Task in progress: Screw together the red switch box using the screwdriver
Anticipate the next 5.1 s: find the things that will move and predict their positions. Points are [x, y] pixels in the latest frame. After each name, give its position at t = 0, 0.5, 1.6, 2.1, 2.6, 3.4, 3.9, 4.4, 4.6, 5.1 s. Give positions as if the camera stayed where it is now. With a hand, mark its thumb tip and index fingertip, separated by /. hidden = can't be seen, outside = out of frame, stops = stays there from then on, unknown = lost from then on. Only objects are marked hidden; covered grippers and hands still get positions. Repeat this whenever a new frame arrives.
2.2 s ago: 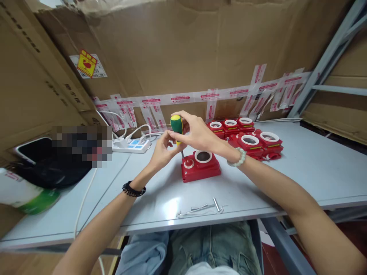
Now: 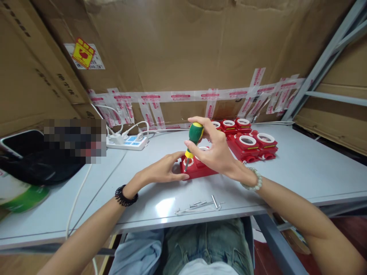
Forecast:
green and yellow screwdriver: [193, 140] [178, 144] [186, 141] [185, 142] [174, 141] [171, 142] [175, 142] [180, 138] [178, 137] [181, 138]
white plastic ring: [202, 151] hidden [205, 157] [200, 153] [200, 158] [200, 157] [201, 157] [198, 159] [198, 159] hidden
left hand: [189, 178]/[191, 160] [188, 177]/[190, 162] [186, 148]/[187, 149] [192, 151]/[184, 146] [188, 144]/[189, 136] [188, 143]/[185, 132] [196, 148]/[184, 150] [189, 151]/[184, 150] [186, 153]/[180, 148] [187, 154]/[182, 148]
right hand: [188, 142]/[188, 123] [167, 145]/[174, 134] [174, 141]/[172, 131] [196, 167]/[192, 151] [192, 171]/[195, 155] [192, 171]/[195, 156] [192, 171]/[194, 153] [179, 137]/[178, 128] [176, 139]/[175, 129] [172, 143]/[172, 125]

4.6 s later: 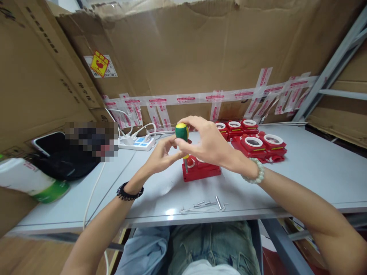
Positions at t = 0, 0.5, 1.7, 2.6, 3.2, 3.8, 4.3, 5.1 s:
green and yellow screwdriver: [182, 138] [186, 139] [187, 142] [201, 140] [201, 140] [205, 141] [203, 139] [226, 126]
red switch box cover: [201, 167] [201, 167] [197, 168] [200, 167] [200, 167] [200, 167] [201, 167] [202, 159]
white plastic ring: [201, 160] hidden [200, 145] hidden hidden hidden [211, 147] [203, 150]
silver screw: hidden hidden hidden hidden hidden hidden [199, 171] [214, 200]
left hand: [190, 153]/[185, 148] [191, 155]/[187, 148] [200, 165]/[198, 159] [206, 161]/[203, 154] [205, 160]/[200, 158] [202, 175]/[200, 173] [205, 173]/[202, 168] [214, 201]/[218, 203]
right hand: [180, 140]/[179, 130] [176, 143]/[177, 127] [184, 146]/[179, 134] [194, 143]/[188, 121] [196, 145]/[190, 128] [203, 149]/[194, 125] [202, 147]/[193, 127] [221, 133]/[214, 118]

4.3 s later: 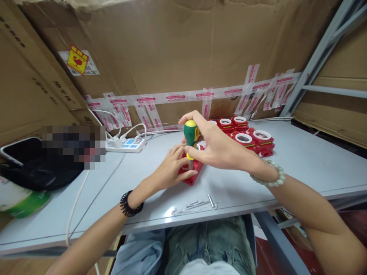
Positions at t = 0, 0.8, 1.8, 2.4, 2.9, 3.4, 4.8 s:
green and yellow screwdriver: [190, 138] [214, 124] [204, 146] [225, 126] [226, 126] [222, 126] [215, 128]
red switch box cover: [192, 167] [192, 159] [188, 158] [200, 125] [202, 124] [199, 127] [195, 135]
red switch box base: [192, 178] [192, 168] stops
white plastic ring: [201, 146] [193, 149] [190, 151] [205, 117] [208, 116] [204, 120] [198, 128]
black square insert: hidden [193, 149] [190, 151] [193, 152] [180, 150] [145, 164] [146, 162]
silver screw: [191, 171] [206, 199] [204, 200] [204, 200] [204, 200] [204, 200] hidden
left hand: [196, 173]/[193, 168] [205, 200]/[210, 201] [181, 176]/[187, 152] [189, 158]/[185, 141] [180, 146]/[179, 142] [149, 159]/[147, 158] [154, 159]/[149, 155]
right hand: [190, 146]/[180, 127] [210, 131]/[202, 116] [202, 165]/[190, 142] [209, 129]/[207, 116] [210, 127]/[211, 116] [206, 131]/[208, 120] [201, 140]/[203, 125]

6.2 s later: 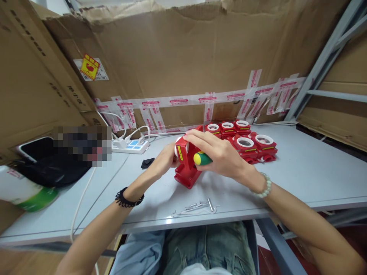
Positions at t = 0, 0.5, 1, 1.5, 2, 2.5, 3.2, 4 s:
green and yellow screwdriver: [202, 159] [211, 146] [203, 160] [208, 149] [207, 154] [201, 163] [215, 141] [228, 126]
red switch box cover: [185, 154] [195, 140] [186, 155] [193, 143] [191, 149] [186, 144] [196, 138] [195, 160]
white plastic ring: [177, 149] [186, 140] [178, 153] [184, 142] [180, 147] [171, 144] [132, 173] [134, 173]
left hand: [186, 140]/[179, 156] [184, 150]/[188, 131] [179, 137]/[178, 156] [188, 157]/[189, 132] [182, 151]/[188, 143] [171, 132]/[174, 148] [152, 162]/[147, 147] [196, 168]/[189, 149]
right hand: [200, 157]/[183, 140] [197, 158]/[196, 126] [195, 158]/[184, 142] [199, 156]/[194, 129] [199, 158]/[191, 134] [200, 148]/[185, 145] [196, 155]/[201, 126] [209, 129]/[214, 121]

